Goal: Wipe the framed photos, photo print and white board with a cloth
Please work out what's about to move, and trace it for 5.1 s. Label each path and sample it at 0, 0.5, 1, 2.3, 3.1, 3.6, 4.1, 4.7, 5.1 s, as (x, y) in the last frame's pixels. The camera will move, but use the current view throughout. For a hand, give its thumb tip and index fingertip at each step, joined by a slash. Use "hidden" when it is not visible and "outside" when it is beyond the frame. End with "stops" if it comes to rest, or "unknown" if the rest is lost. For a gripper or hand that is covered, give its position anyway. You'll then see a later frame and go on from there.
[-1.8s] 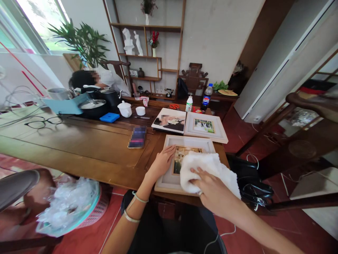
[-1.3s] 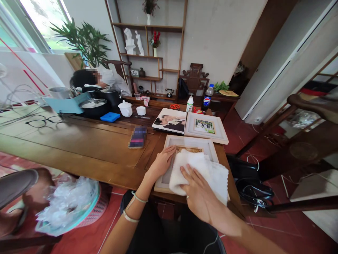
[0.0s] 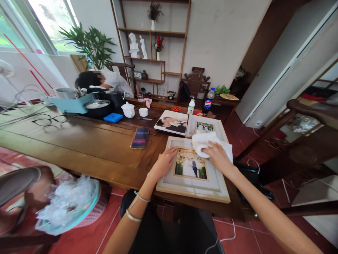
white cloth: (211, 146) (205, 179) (207, 143) (207, 177) (200, 153) (202, 170) (205, 158) (214, 146) (206, 181)
right hand: (213, 157)/(200, 151) (213, 201)/(190, 186) (208, 156)/(197, 146) (216, 198)/(192, 185) (202, 166)/(185, 159) (218, 189)/(193, 182) (208, 173)/(190, 163) (219, 159)/(203, 153) (214, 201)/(189, 187)

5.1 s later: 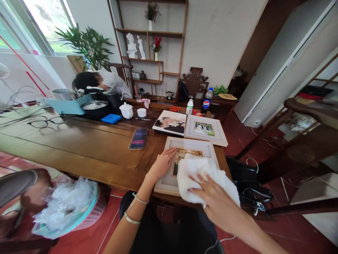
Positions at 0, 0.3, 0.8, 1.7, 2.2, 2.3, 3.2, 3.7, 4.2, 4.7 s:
white cloth: (205, 181) (208, 161) (202, 166) (189, 166) (208, 177) (213, 166) (212, 144) (201, 177) (208, 154) (201, 160)
right hand: (213, 201)/(188, 187) (210, 178)/(193, 165) (203, 186)/(184, 174) (188, 185)/(171, 178) (215, 196)/(194, 192) (216, 182)/(198, 174) (213, 153)/(200, 150) (212, 195)/(188, 182) (208, 167)/(193, 156) (209, 179)/(190, 169)

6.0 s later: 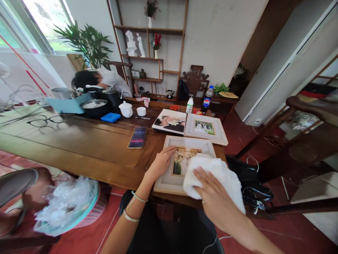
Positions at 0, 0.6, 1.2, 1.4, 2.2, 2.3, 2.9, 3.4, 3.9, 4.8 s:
white cloth: (213, 180) (209, 144) (200, 184) (202, 165) (200, 163) (204, 153) (199, 188) (207, 143) (195, 179) (197, 176)
right hand: (207, 199)/(190, 187) (214, 159)/(201, 149) (210, 207)/(184, 196) (210, 183)/(191, 172) (212, 184)/(190, 174) (212, 169)/(195, 160) (207, 212)/(179, 197) (206, 156)/(194, 145) (201, 202)/(179, 189) (203, 200)/(183, 182)

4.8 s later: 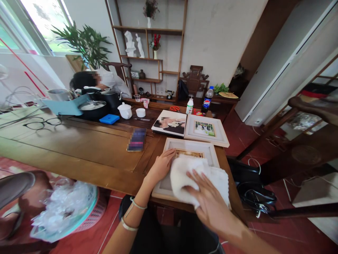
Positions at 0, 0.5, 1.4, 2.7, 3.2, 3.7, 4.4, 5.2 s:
white cloth: (199, 181) (201, 161) (201, 158) (212, 150) (186, 167) (200, 194) (238, 197) (226, 204)
framed wedding photo with golden arch: (188, 165) (188, 165) (188, 165) (188, 165) (188, 165) (191, 169) (173, 162) (211, 136)
left hand: (170, 159)/(178, 151) (170, 158)/(178, 152) (170, 158)/(179, 152) (171, 159)/(178, 152) (165, 154)/(162, 144) (168, 159)/(168, 154) (148, 163)/(145, 157) (181, 131)/(179, 128)
right hand: (205, 207)/(184, 188) (202, 181)/(186, 167) (205, 172)/(186, 161) (216, 163)/(202, 154) (187, 188)/(168, 179) (204, 214)/(193, 220) (259, 227)/(240, 222) (245, 158)/(242, 155)

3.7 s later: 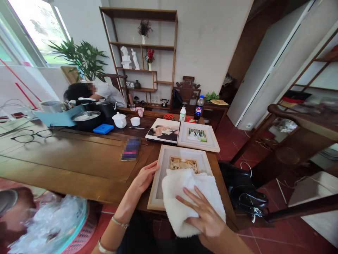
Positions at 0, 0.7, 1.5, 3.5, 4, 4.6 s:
white cloth: (191, 199) (226, 199) (216, 207) stops
framed wedding photo with golden arch: (182, 174) (164, 170) (198, 143) (252, 134) (204, 137) (197, 135)
framed wedding photo with green lawn: (197, 135) (197, 135) hidden (173, 146) (159, 178) (162, 176)
left hand: (161, 166)/(161, 161) (141, 171)/(138, 165) (171, 139)/(171, 136) (148, 163)/(146, 155) (134, 204)/(132, 191) (139, 204)/(137, 192)
right hand: (195, 219)/(185, 226) (245, 226)/(228, 224) (229, 161)/(227, 159) (285, 160)/(285, 153) (222, 145)/(223, 141) (211, 144)/(211, 142)

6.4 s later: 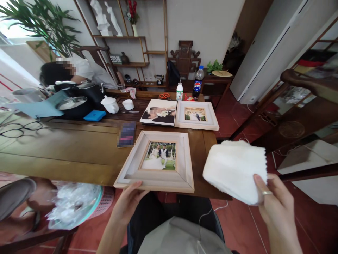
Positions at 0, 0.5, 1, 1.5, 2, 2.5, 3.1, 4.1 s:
white cloth: (236, 171) (198, 162) (199, 155) (241, 155) (201, 158) (215, 154) (214, 148) (202, 147)
framed wedding photo with green lawn: (160, 156) (174, 154) (174, 155) (178, 155) stops
left hand: (141, 184)/(139, 179) (161, 184)/(157, 172) (161, 181)/(163, 179) (146, 164)/(148, 154) (157, 157)/(163, 149) (158, 158)/(168, 155) (161, 158)/(166, 151) (157, 151)/(164, 143)
right hand: (256, 176)/(258, 179) (216, 159)/(221, 149) (191, 176)/(192, 174) (243, 162)/(250, 163) (206, 178)/(196, 173) (216, 172)/(203, 168) (219, 157)/(213, 146) (202, 161)/(190, 154)

